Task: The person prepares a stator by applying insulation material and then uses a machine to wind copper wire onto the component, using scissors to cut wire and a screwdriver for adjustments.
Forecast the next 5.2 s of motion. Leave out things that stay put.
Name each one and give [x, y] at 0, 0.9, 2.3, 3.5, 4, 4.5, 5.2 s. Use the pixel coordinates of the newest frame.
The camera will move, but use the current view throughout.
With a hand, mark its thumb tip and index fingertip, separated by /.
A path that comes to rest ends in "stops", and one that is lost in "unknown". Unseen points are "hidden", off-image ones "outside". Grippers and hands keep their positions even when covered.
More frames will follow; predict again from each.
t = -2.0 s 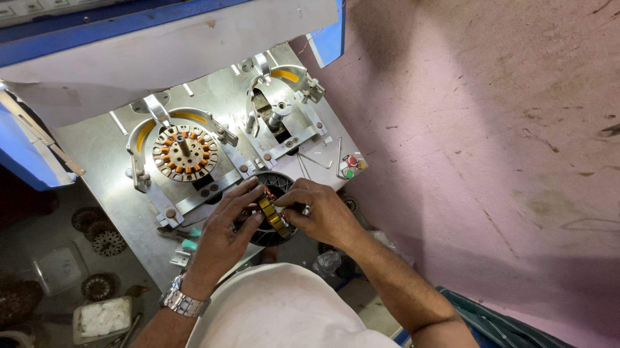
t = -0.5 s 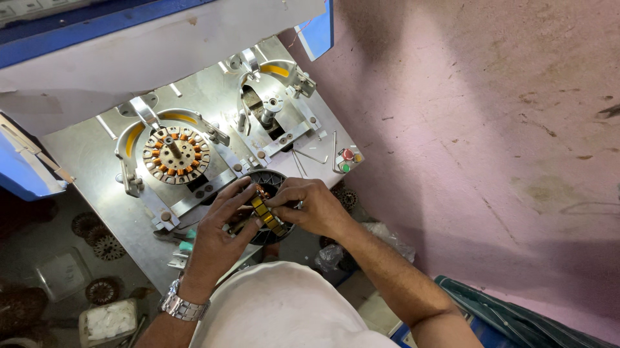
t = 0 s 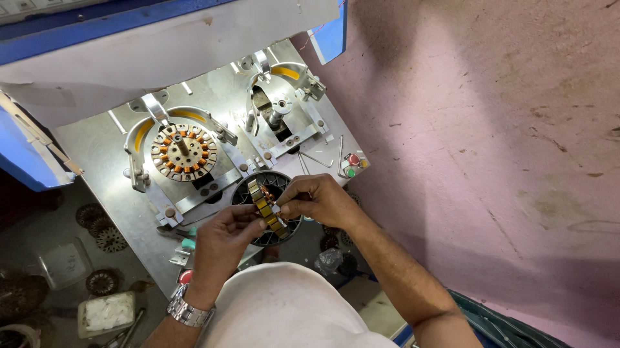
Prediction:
green-handled screwdriver: hidden hidden hidden [300, 197] [324, 201] [333, 207] [318, 209]
left hand: [262, 224]/[256, 210] [258, 218]/[255, 210] [280, 238]/[258, 174] [268, 225]/[266, 189] stops
right hand: [283, 209]/[280, 204] [279, 210]/[276, 195] [288, 205]/[293, 208] [282, 210]/[296, 198] [292, 210]/[302, 198] [292, 215]/[304, 207] [281, 214]/[288, 203]

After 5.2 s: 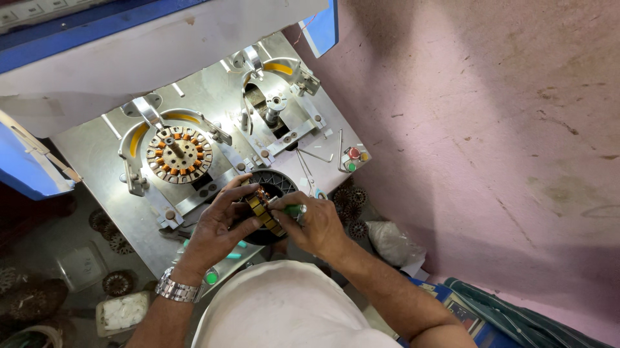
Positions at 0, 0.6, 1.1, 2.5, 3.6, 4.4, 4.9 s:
copper-wound stator with shaft: [264, 212] [258, 207] [260, 210] [259, 200] stops
green-handled screwdriver: [291, 210] [282, 204] [280, 192] [328, 157] [322, 160] stops
left hand: [259, 225]/[257, 189] [273, 236]/[252, 210] [273, 237]/[254, 220] [265, 236]/[245, 208] [232, 228]/[227, 214] [271, 248]/[271, 235] [262, 240]/[259, 224]
right hand: [276, 213]/[281, 202] [272, 206]/[276, 193] [270, 201]/[277, 181] [325, 170]/[326, 156] [298, 220]/[299, 220] [305, 211]/[307, 206] [307, 208]/[313, 196]

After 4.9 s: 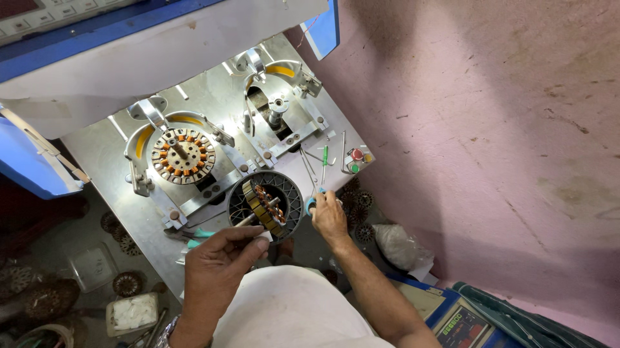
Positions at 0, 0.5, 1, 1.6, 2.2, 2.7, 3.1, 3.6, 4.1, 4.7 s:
blue-handled scissors: [315, 188] [316, 194] [333, 245] [328, 244] [319, 208] [274, 203] stops
small white insulation paper piece: [265, 236] [272, 220] [305, 191] [302, 188] [278, 216] [279, 229] [282, 244] [277, 249] stops
left hand: [261, 245]/[259, 228] [270, 227]/[268, 212] [303, 198]/[302, 188] [301, 196]/[300, 188] [274, 221]/[277, 203] [273, 236]/[274, 224] [277, 252]/[278, 240] [272, 259]/[273, 249] stops
right hand: [310, 211]/[316, 199] [315, 212]/[324, 196] [320, 286]/[314, 227] [312, 282]/[314, 225] [305, 230]/[319, 197] [306, 216]/[302, 204] [291, 250]/[288, 243] [284, 258]/[282, 246] [286, 253]/[275, 241] [286, 255]/[283, 244]

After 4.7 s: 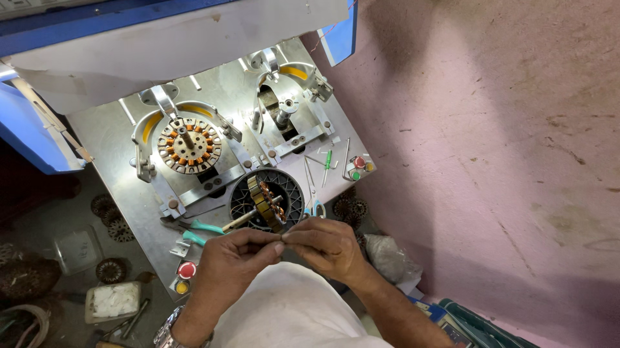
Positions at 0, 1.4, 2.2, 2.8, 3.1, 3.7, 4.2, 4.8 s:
copper-wound stator with shaft: [265, 204] [266, 220] stops
left hand: [278, 248]/[279, 240] [255, 221]/[258, 192] [258, 221]/[261, 192] [260, 221]/[261, 193] [260, 221]/[261, 193] [260, 227]/[261, 193] stops
right hand: [292, 248]/[290, 237] [280, 217]/[273, 205] stops

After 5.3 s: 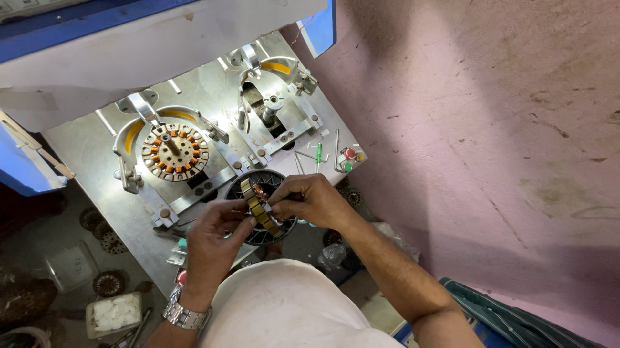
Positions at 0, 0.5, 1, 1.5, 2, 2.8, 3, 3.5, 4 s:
green-handled screwdriver: [319, 159] [319, 159] [319, 159] [319, 159] [321, 158] [336, 166] [322, 198] [301, 229] [310, 199]
left hand: [254, 221]/[246, 200] [252, 221]/[252, 212] [254, 219]/[252, 211] [251, 221]/[248, 212] [278, 239]/[245, 167] [276, 234]/[258, 176] [268, 224]/[261, 178] [267, 225]/[263, 184] [267, 226]/[264, 187]
right hand: [274, 209]/[271, 202] [273, 212]/[269, 206] [272, 210]/[273, 201] [288, 197]/[292, 191] [319, 172]/[325, 166] [325, 175]/[331, 163] [310, 208]/[319, 195] [287, 223]/[296, 216] [289, 210]/[305, 194]

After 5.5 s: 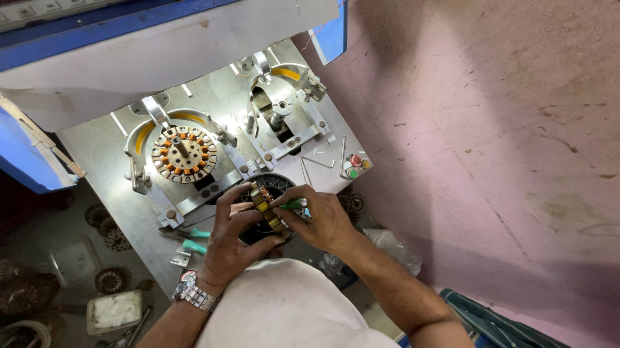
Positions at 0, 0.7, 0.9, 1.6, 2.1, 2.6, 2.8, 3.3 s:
green-handled screwdriver: [293, 205] [282, 208] [287, 203] [286, 180] [288, 188] [317, 172] [311, 179] [294, 193]
left hand: [282, 242]/[263, 211] [281, 244]/[272, 217] [282, 242]/[267, 223] [281, 239]/[269, 220] [281, 239]/[266, 221] [278, 240]/[259, 218] [274, 240]/[256, 218] [226, 258]/[216, 253]
right hand: [278, 212]/[285, 195] [274, 215]/[278, 199] [279, 211]/[283, 197] [276, 196]/[281, 169] [279, 203]/[289, 181] [303, 188]/[310, 172] [309, 193]/[310, 181] [295, 198]/[295, 185]

